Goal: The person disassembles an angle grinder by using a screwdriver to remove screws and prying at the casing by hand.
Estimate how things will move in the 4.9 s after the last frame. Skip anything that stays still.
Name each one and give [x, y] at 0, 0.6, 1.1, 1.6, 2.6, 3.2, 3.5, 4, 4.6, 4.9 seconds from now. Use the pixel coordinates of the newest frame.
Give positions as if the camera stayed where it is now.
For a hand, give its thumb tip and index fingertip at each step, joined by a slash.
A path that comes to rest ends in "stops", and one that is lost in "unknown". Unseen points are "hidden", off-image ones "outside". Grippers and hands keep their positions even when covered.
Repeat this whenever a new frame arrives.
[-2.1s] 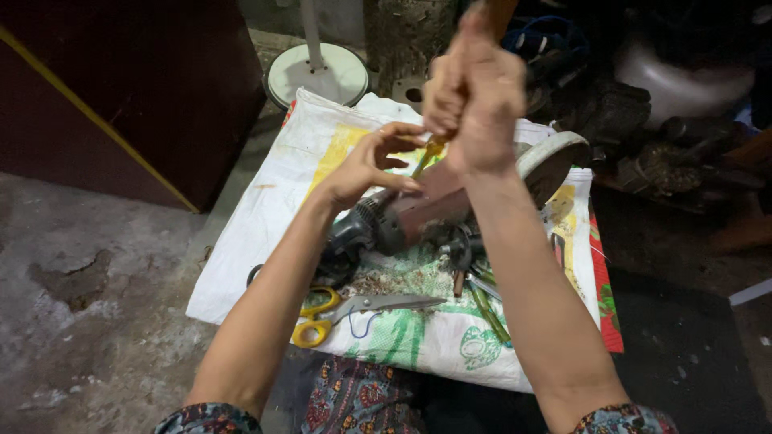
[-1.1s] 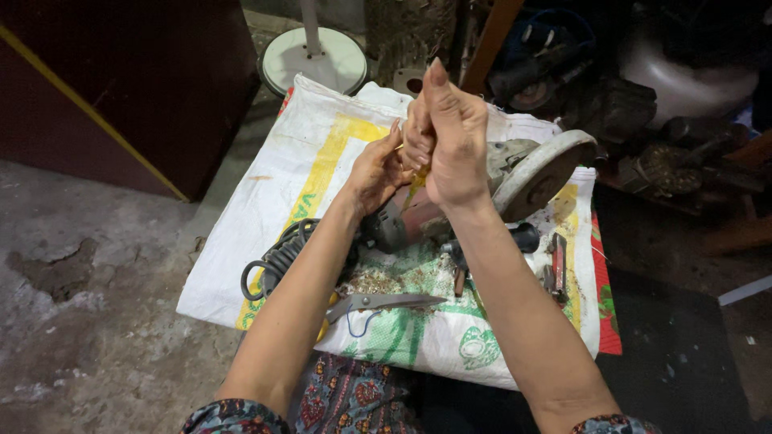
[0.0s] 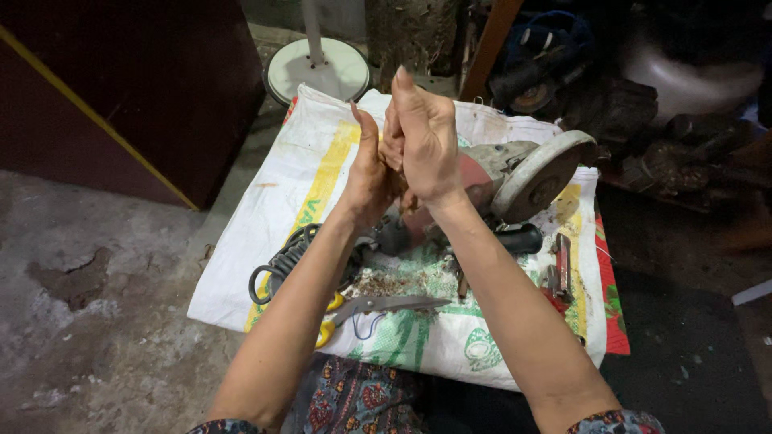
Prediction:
yellow-handled screwdriver: [403, 178] [405, 172] [408, 178] [395, 165] [410, 168] [412, 175] [410, 169] [419, 172] [404, 174] [400, 171]
left hand: [357, 115]/[422, 149] [409, 152]/[421, 177] [413, 153]/[409, 195] [392, 157]/[410, 166] [399, 130]/[413, 176] [422, 145]/[410, 191] [400, 134]/[418, 170] [393, 152]/[433, 171] [418, 184]/[411, 162] [422, 183]/[402, 163]
right hand: [405, 81]/[399, 139] [404, 90]/[400, 130] [411, 80]/[424, 137] [379, 78]/[377, 124] [417, 70]/[409, 128] [422, 72]/[439, 141] [398, 73]/[397, 128] [413, 69]/[425, 132] [390, 70]/[389, 118] [381, 73]/[383, 135]

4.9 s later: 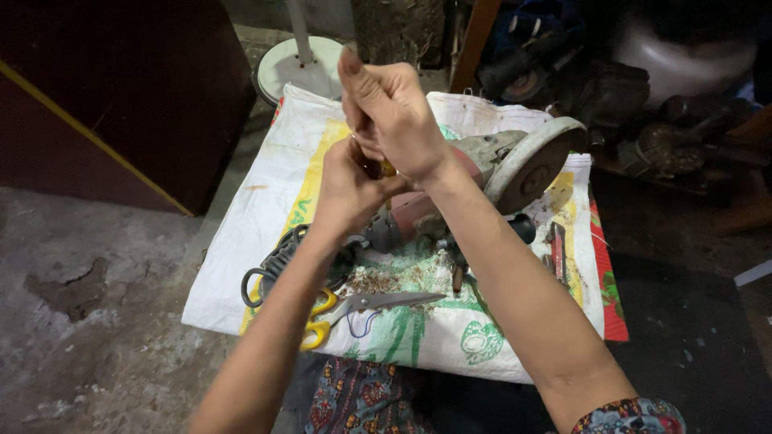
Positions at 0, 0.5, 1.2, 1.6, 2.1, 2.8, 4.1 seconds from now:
yellow-handled screwdriver: [387, 166] [389, 166] [393, 156] [388, 167] [391, 163] [399, 154] [395, 137]
left hand: [412, 178]/[391, 159] [403, 184]/[390, 166] [408, 189]/[397, 174] [406, 195]/[397, 173] [413, 189]/[397, 167] [398, 185]/[409, 173] [394, 192]/[389, 187]
right hand: [356, 65]/[365, 131] [346, 87]/[375, 116] [362, 75]/[382, 116] [354, 82]/[364, 138] [357, 77]/[367, 126] [353, 96]/[390, 101] [363, 146]/[405, 108]

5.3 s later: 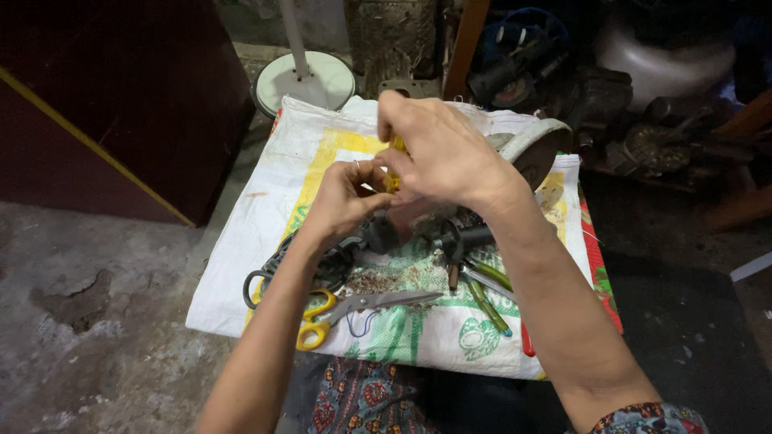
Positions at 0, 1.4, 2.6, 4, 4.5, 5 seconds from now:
right hand: [384, 154]/[394, 129] [368, 145]/[411, 123] [379, 151]/[373, 119] [369, 145]/[378, 122] [360, 144]/[381, 109] [372, 154]/[381, 127]

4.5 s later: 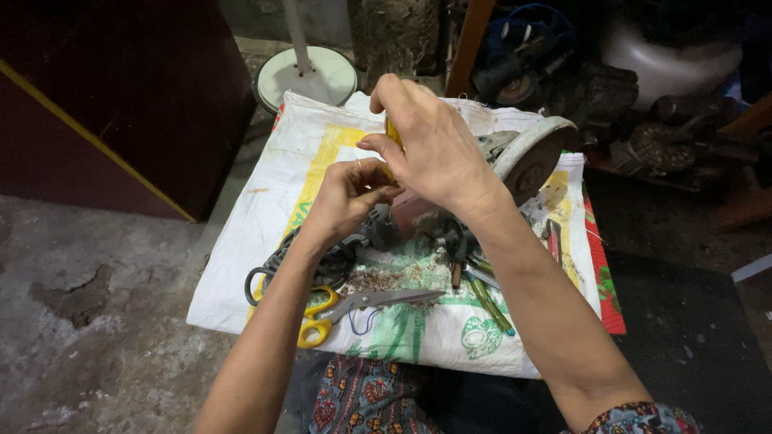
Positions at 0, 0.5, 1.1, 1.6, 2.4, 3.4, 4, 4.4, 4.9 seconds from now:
yellow-handled screwdriver: [393, 140] [388, 150] [398, 168] [390, 145] [397, 147] [400, 145] [404, 153] [400, 141] [403, 152]
right hand: [362, 140]/[383, 104] [373, 150]/[383, 123] [374, 126]/[405, 109] [377, 145]/[378, 111] [400, 149]/[389, 129] [380, 149]/[390, 119] [398, 142]/[400, 124] [368, 147]/[407, 100] [402, 150]/[399, 127]

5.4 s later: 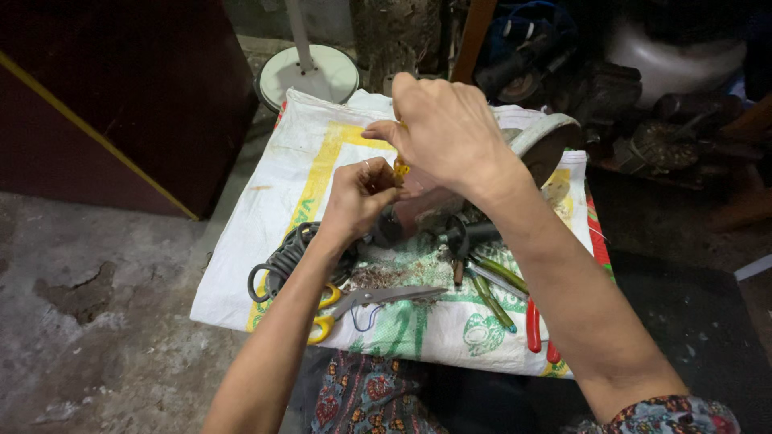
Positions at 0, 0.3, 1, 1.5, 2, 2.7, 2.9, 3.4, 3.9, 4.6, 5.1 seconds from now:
yellow-handled screwdriver: [401, 164] [400, 154] [403, 158] [416, 148] [402, 160] [408, 151] [400, 158] [411, 154] [407, 146] [413, 150] [405, 157]
left hand: [402, 194]/[393, 190] [404, 194]/[395, 190] [405, 195]/[412, 188] [405, 194]/[408, 188] [406, 190]/[412, 187] [415, 196]/[391, 190] [410, 196]/[420, 184] [402, 197]/[388, 191] [394, 190]/[409, 175] [401, 189]/[413, 177] [413, 193]/[405, 189]
right hand: [369, 133]/[411, 107] [375, 138]/[392, 120] [419, 52]/[431, 118] [428, 51]/[422, 113] [398, 45]/[417, 110] [410, 33]/[400, 106] [384, 57]/[391, 124] [400, 42]/[397, 88] [390, 48]/[381, 88] [398, 56]/[383, 99] [394, 59]/[382, 115]

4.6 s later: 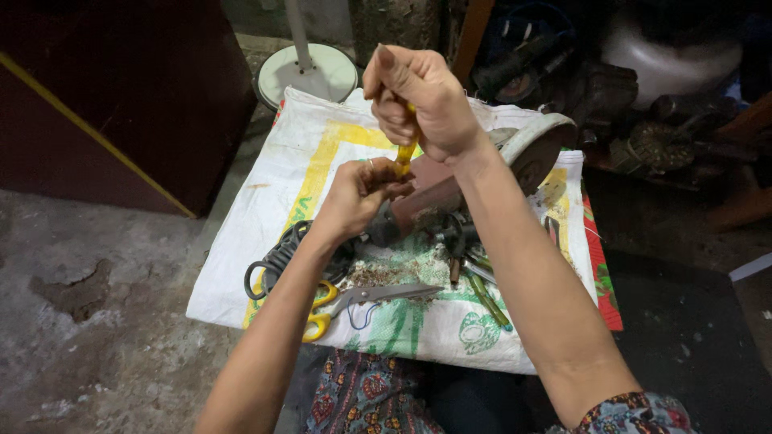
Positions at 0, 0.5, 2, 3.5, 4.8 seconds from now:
yellow-handled screwdriver: [407, 149] [398, 157] [386, 145] [392, 170] [398, 163]
left hand: [396, 189]/[407, 177] [408, 193]/[400, 189] [393, 244]/[365, 180] stops
right hand: [388, 55]/[375, 99] [384, 59]/[373, 116] [365, 150]/[386, 118] [376, 142]/[392, 123] [379, 141]/[410, 121]

